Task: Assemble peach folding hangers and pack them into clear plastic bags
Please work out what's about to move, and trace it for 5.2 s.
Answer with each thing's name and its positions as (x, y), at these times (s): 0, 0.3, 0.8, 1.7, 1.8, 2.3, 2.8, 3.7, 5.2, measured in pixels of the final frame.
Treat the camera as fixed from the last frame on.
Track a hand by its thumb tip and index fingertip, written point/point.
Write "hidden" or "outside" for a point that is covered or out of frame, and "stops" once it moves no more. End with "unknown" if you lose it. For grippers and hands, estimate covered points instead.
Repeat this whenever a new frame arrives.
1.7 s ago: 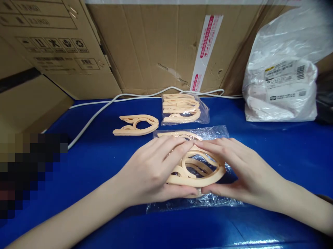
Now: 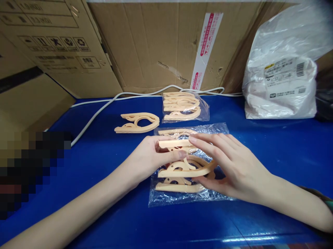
peach folding hanger: (185, 159) (186, 156) (233, 129) (217, 144) (210, 146) (193, 142) (184, 142) (182, 141) (179, 141)
left hand: (191, 157)/(189, 153) (194, 164)/(192, 151) (168, 130)/(165, 121) (154, 134)/(155, 136) (153, 134)/(155, 136) (154, 135)/(155, 137) (156, 135)/(158, 137) (156, 132)/(159, 132) (140, 132)/(137, 110)
right hand: (196, 174)/(190, 140) (196, 171)/(190, 139) (237, 142)/(233, 103) (223, 154)/(214, 120) (217, 158)/(208, 124) (210, 153)/(206, 122) (202, 151)/(198, 121) (196, 152)/(194, 126) (212, 138)/(202, 121)

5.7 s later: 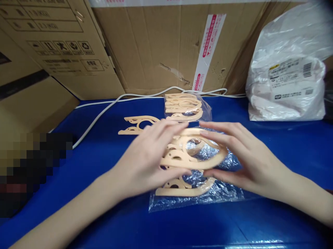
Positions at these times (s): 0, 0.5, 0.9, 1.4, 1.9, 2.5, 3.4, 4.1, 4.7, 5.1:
peach folding hanger: (191, 149) (211, 147) (252, 152) (236, 172) (212, 182) (192, 184) (189, 182) (187, 180) stops
peach folding hanger: (137, 125) (137, 125) (137, 125) (137, 125) (137, 125) (137, 125) (137, 125) (137, 125) (137, 123) (187, 136)
clear plastic bag: (200, 176) (200, 176) (201, 169) (197, 169) (197, 169) (196, 168) (197, 167) (200, 167) stops
left hand: (190, 167)/(192, 124) (190, 186)/(194, 126) (153, 201)/(156, 147) (156, 193)/(143, 186) (156, 194)/(148, 201) (154, 191)/(151, 198) (158, 195)/(152, 198) (138, 154)/(133, 146) (137, 129)/(134, 116) (181, 151)/(182, 113)
right hand: (206, 170)/(197, 134) (222, 163)/(211, 126) (256, 161)/(247, 131) (244, 184)/(230, 147) (238, 184)/(218, 147) (216, 197)/(201, 159) (217, 183)/(199, 156) (242, 151)/(227, 134) (224, 134)/(215, 128) (210, 157)/(202, 122)

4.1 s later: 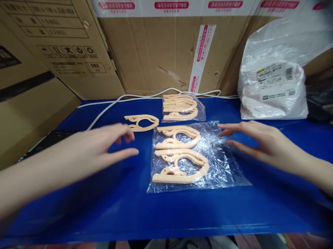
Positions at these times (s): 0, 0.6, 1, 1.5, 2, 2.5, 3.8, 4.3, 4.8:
peach folding hanger: (140, 123) (136, 120) (181, 129) (203, 133) (233, 142) (204, 145) (183, 146) (180, 146) (179, 144)
left hand: (137, 146)/(132, 140) (137, 125)/(133, 114) (176, 143)/(177, 110) (187, 167)/(183, 113) (164, 181)/(171, 123) (164, 186)/(174, 126) (180, 159)/(183, 133) (182, 160)/(188, 133) (196, 171)/(204, 145)
right hand: (231, 144)/(218, 129) (215, 129)/(207, 124) (201, 148)/(194, 118) (209, 148)/(202, 115) (241, 152)/(226, 127) (217, 158)/(206, 124) (210, 147)/(201, 121) (206, 145)/(200, 122) (215, 132)/(212, 118)

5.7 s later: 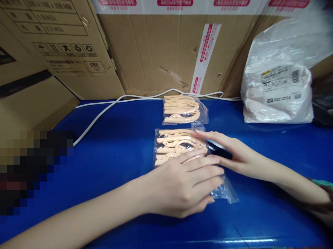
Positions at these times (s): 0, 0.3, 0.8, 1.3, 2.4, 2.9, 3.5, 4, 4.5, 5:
clear plastic bag: (187, 154) (186, 153) (182, 157) (186, 157) (224, 102) (192, 106) (184, 106) stops
left hand: (215, 198)/(221, 183) (217, 205)/(206, 192) (212, 193)/(209, 190) (211, 197)/(212, 188) (188, 117)/(189, 106) (171, 104)/(168, 97) (174, 109)/(168, 97) (173, 109)/(169, 97) (174, 108)/(169, 97) (172, 108)/(166, 96)
right hand: (210, 159)/(197, 133) (201, 159)/(183, 143) (196, 159)/(180, 143) (201, 139)/(199, 133) (229, 91)/(218, 94) (199, 93)/(197, 93) (193, 88)/(190, 85) (178, 105)/(180, 93) (179, 105)/(179, 94) (187, 102)/(183, 92)

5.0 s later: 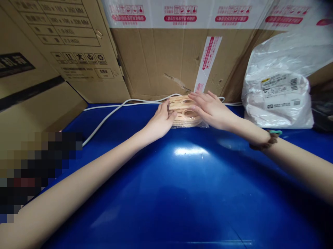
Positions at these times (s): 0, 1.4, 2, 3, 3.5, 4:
left hand: (176, 112)/(170, 100) (187, 179)/(186, 142) unknown
right hand: (191, 107)/(187, 97) (199, 163)/(190, 139) (198, 163)/(190, 140) (204, 144)/(195, 125) (205, 107)/(202, 107) (204, 93)/(191, 102)

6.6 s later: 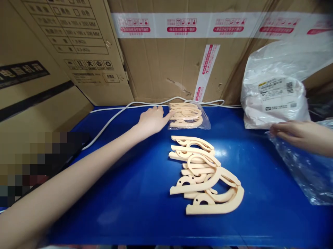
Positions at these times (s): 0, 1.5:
clear bag of peach hangers: (187, 116) (189, 166)
left hand: (174, 113)/(165, 117) (172, 158)/(158, 129)

